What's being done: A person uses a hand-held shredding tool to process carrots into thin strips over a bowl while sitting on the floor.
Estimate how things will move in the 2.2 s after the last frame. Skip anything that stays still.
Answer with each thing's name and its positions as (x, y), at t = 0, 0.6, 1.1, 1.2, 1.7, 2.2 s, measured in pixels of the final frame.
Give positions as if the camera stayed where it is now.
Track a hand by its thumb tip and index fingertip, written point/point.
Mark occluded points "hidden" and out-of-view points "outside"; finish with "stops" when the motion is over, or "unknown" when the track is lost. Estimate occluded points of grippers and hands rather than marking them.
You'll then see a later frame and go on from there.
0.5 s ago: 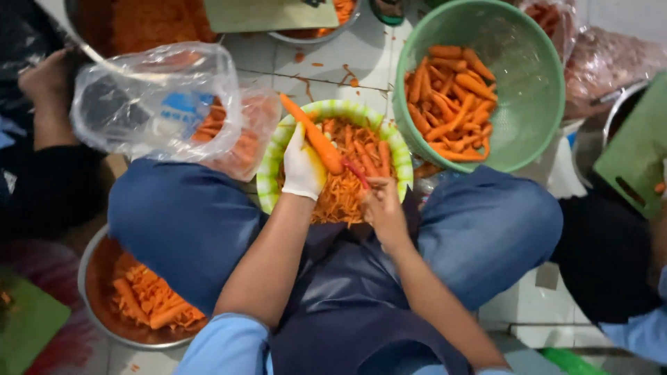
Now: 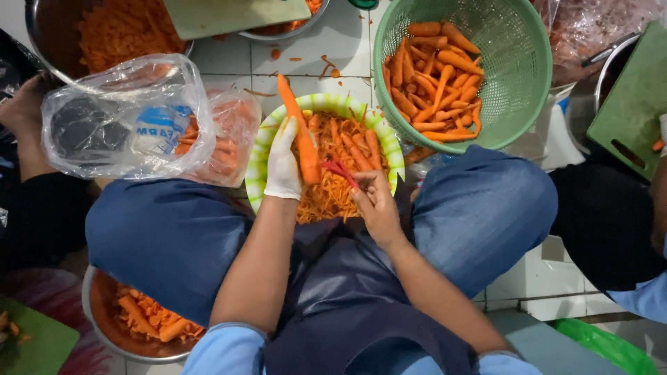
long orange carrot: (300, 130) (280, 130) (295, 131) (290, 131) (291, 132) (281, 131)
red hand-held peeler: (343, 174) (335, 219) (326, 169) (331, 186) (329, 157) (345, 191)
left hand: (287, 112)/(303, 111) (261, 115)/(276, 111) (283, 122)/(293, 120) (277, 122)/(283, 121) (285, 124)/(287, 115) (264, 116)/(281, 113)
right hand: (355, 191)/(355, 179) (339, 232)/(337, 218) (328, 185)/(329, 171) (335, 202)/(335, 188) (333, 172)/(335, 159) (350, 205)/(354, 194)

